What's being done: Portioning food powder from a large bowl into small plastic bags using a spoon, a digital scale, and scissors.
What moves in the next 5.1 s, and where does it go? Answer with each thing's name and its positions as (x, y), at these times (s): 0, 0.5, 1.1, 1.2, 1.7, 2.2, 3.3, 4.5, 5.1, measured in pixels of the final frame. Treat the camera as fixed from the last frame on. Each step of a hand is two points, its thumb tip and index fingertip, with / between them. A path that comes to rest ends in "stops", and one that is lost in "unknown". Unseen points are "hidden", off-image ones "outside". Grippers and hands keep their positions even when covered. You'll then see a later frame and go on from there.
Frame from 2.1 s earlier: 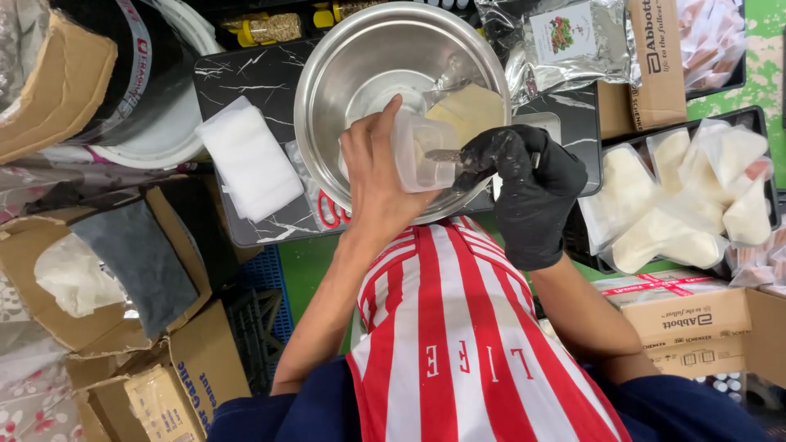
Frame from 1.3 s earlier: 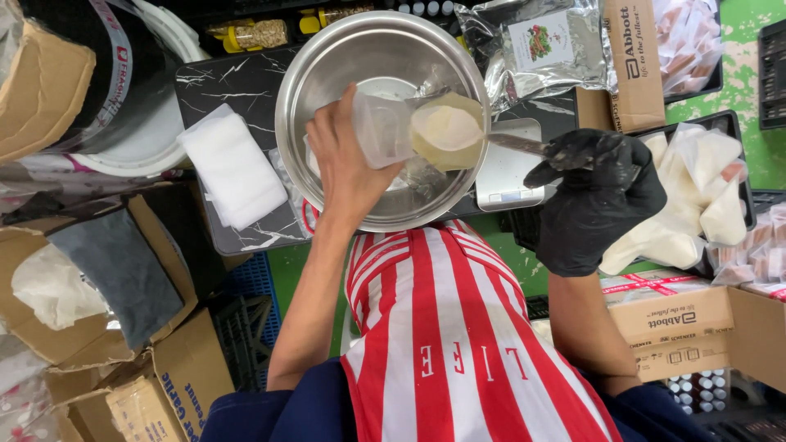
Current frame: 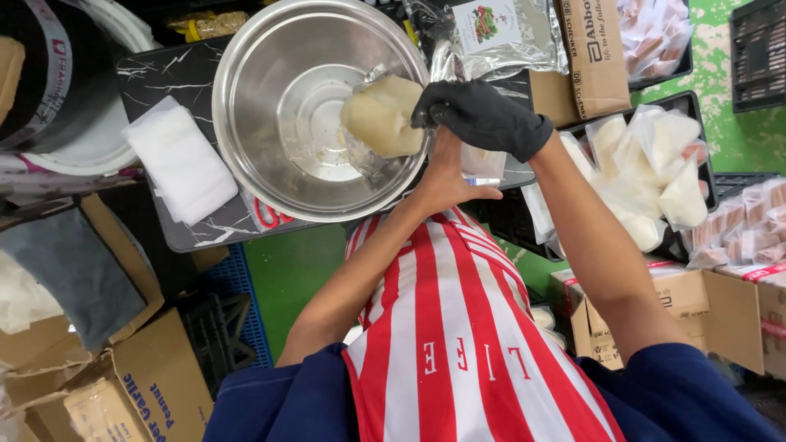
metal spoon: (418, 113) (401, 116) (406, 100) (398, 89) (418, 86) (394, 103) (419, 106) (401, 111) (396, 104)
small translucent plastic bag: (483, 160) (477, 152) (481, 154) (488, 151) (475, 158) (234, 188) (217, 124) (265, 115) (269, 122)
open foil pouch of powder: (383, 120) (383, 120) (383, 120) (383, 120) (383, 120) (383, 120) (383, 120) (383, 120) (356, 115)
left hand: (502, 194)/(470, 114) (442, 177)/(443, 119) (490, 187)/(457, 109) (509, 190)/(475, 94) (482, 188)/(473, 112) (280, 194)/(157, 121) (261, 127)/(170, 83) (296, 123)/(232, 73) (299, 132)/(235, 82)
right hand: (437, 108)/(418, 113) (444, 98)/(417, 106) (427, 96)/(406, 94) (416, 96)/(404, 85) (433, 32)/(435, 57) (404, 88)/(400, 98) (481, 95)/(470, 101) (426, 102)/(419, 106) (424, 100)/(412, 100)

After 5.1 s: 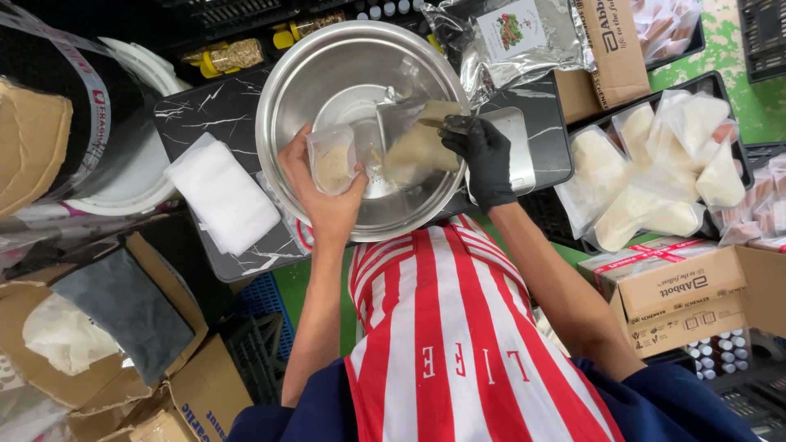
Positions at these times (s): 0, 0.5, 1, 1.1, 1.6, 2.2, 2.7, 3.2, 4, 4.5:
metal spoon: (438, 124) (477, 142) (405, 166) (398, 166) (472, 126) (443, 157) stops
small translucent plastic bag: (334, 160) (353, 149) (379, 141) (379, 141) (368, 144) (382, 169) (395, 156) (397, 170) (431, 185) (460, 184)
open foil pouch of powder: (418, 145) (427, 128) stops
left hand: (360, 165)/(303, 127) (375, 164)/(327, 114) (399, 162)/(356, 104) (402, 163)/(355, 105) (391, 162)/(343, 109) (417, 209)/(386, 107) (411, 191)/(413, 101) (407, 207)/(413, 104) (439, 217)/(438, 91) (472, 222)/(460, 89)
right hand: (470, 119)/(456, 119) (546, 153)/(530, 153) (427, 203)/(420, 200) (418, 208)/(409, 194) (545, 129)/(533, 126) (471, 156)/(517, 84) (427, 173)/(445, 125) (421, 200)/(455, 104) (445, 211)/(473, 129) (495, 186)/(534, 110)

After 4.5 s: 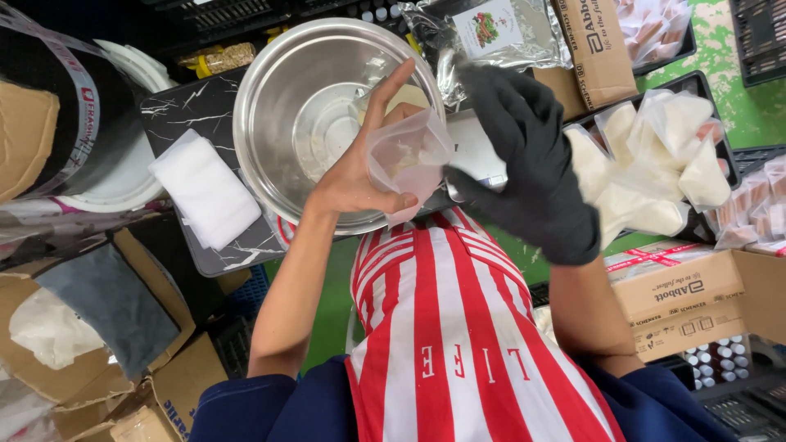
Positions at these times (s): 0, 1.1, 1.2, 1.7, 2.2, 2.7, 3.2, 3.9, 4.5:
small translucent plastic bag: (409, 160) (562, 193) (573, 194) (626, 208) (598, 153) (602, 150) (587, 148) (571, 163) (567, 174)
left hand: (421, 198)/(407, 65) (550, 165)/(549, 169) (565, 175)/(552, 182) (643, 190)/(639, 194) (580, 178)/(576, 166) (498, 190)/(499, 180) (424, 194)/(425, 183) (373, 192)/(375, 182) (424, 181)/(424, 170)
right hand: (443, 161)/(469, 80) (590, 180)/(586, 175) (593, 201)/(597, 184) (625, 212)/(636, 208) (617, 181)/(614, 164) (615, 193)/(614, 176) (584, 189)/(590, 179) (566, 137)/(570, 114) (578, 151)/(578, 127)

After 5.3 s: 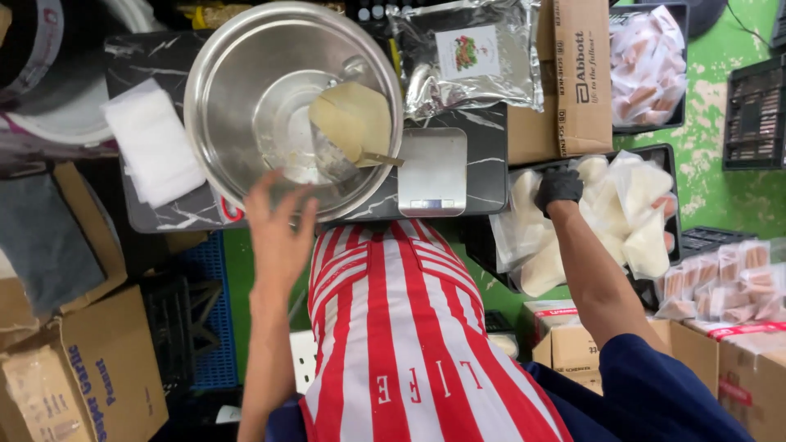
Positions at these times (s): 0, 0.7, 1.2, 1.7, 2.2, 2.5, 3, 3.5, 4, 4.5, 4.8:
small translucent plastic bag: (524, 211) (532, 209) (485, 211) stops
small translucent plastic bag: hidden (156, 131) (144, 140) (150, 147) (139, 173) (164, 173) (183, 168) (166, 170) stops
left hand: (315, 200)/(312, 189) (191, 189)/(185, 171) (158, 176)/(163, 177) (172, 189)/(175, 189) (186, 202)/(189, 203) (199, 193)/(201, 205) (203, 194)/(201, 210) (196, 190)/(192, 206) (196, 192)/(198, 208) (201, 201)/(199, 216) (203, 201)/(202, 213)
right hand: (544, 191)/(552, 176) (526, 197)/(547, 178) (395, 204)/(393, 187) (183, 197)/(178, 190) (153, 210)/(161, 177) (195, 217)/(199, 176) (175, 213)/(193, 170) (183, 208)/(194, 173) (195, 208)/(204, 180) (193, 221)/(200, 186) (206, 216)/(203, 187)

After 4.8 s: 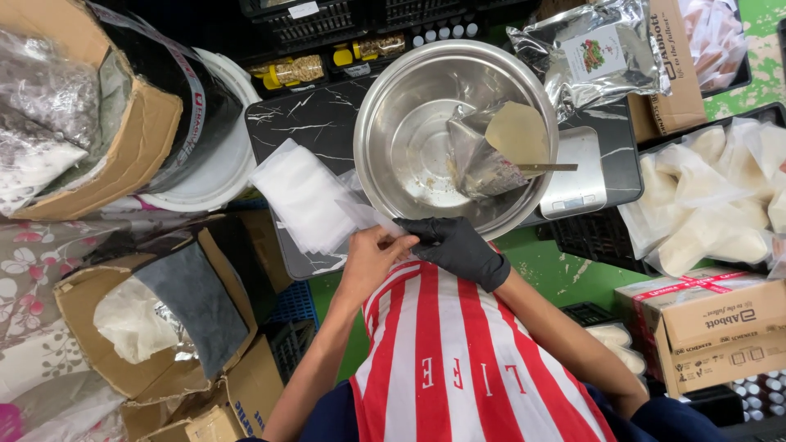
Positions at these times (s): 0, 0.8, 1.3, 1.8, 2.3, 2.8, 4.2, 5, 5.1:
small translucent plastic bag: (368, 217) (382, 210) (347, 212) (393, 146) (360, 120) (384, 152) (395, 170) (371, 282) (375, 283)
left hand: (416, 234)/(408, 247) (413, 241)/(402, 251) (396, 228)/(391, 239) (383, 212)/(394, 184) (416, 202)/(421, 161) (326, 146)/(320, 142) (339, 170)/(340, 178) (414, 281)/(431, 250) (407, 283)/(428, 248)
right hand: (410, 249)/(401, 223) (423, 247)/(420, 236) (411, 219)/(414, 214) (433, 163)/(437, 197) (415, 192)/(411, 162) (449, 203)/(449, 147) (417, 224)/(410, 211) (388, 280)/(400, 271) (396, 291)/(412, 278)

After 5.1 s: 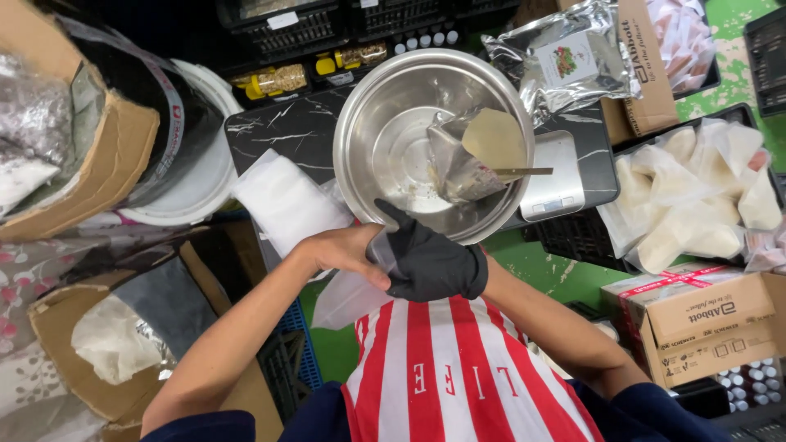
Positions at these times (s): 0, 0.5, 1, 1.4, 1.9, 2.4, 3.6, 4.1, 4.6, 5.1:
metal spoon: (517, 172) (517, 172) (497, 160) hidden hidden hidden (512, 149) (523, 149) (530, 169) (524, 161)
small translucent plastic bag: (354, 287) (357, 230) (433, 184) (444, 162) (429, 164) (428, 156) (434, 166) (449, 167) (455, 171) (451, 176)
open foil pouch of powder: (476, 153) (476, 153) (487, 148) (497, 147) (485, 176) (483, 170) (495, 123) (497, 148) (502, 144) (498, 136)
left hand: (386, 286)/(407, 251) (360, 199)/(378, 168) (408, 135)/(422, 135) (427, 113)/(438, 123) (417, 111)/(444, 117) (424, 105)/(457, 111) (418, 116)/(453, 122) (426, 119)/(450, 127) (427, 129)/(457, 133) (423, 131)/(440, 134)
right hand: (375, 294)/(392, 281) (514, 157)/(566, 100) (481, 161)/(486, 156) (487, 197)/(478, 185) (472, 242)/(460, 229) (508, 204)/(485, 187) (519, 166)/(509, 149) (525, 163)/(519, 150) (529, 175)/(527, 171) (568, 162)/(555, 162)

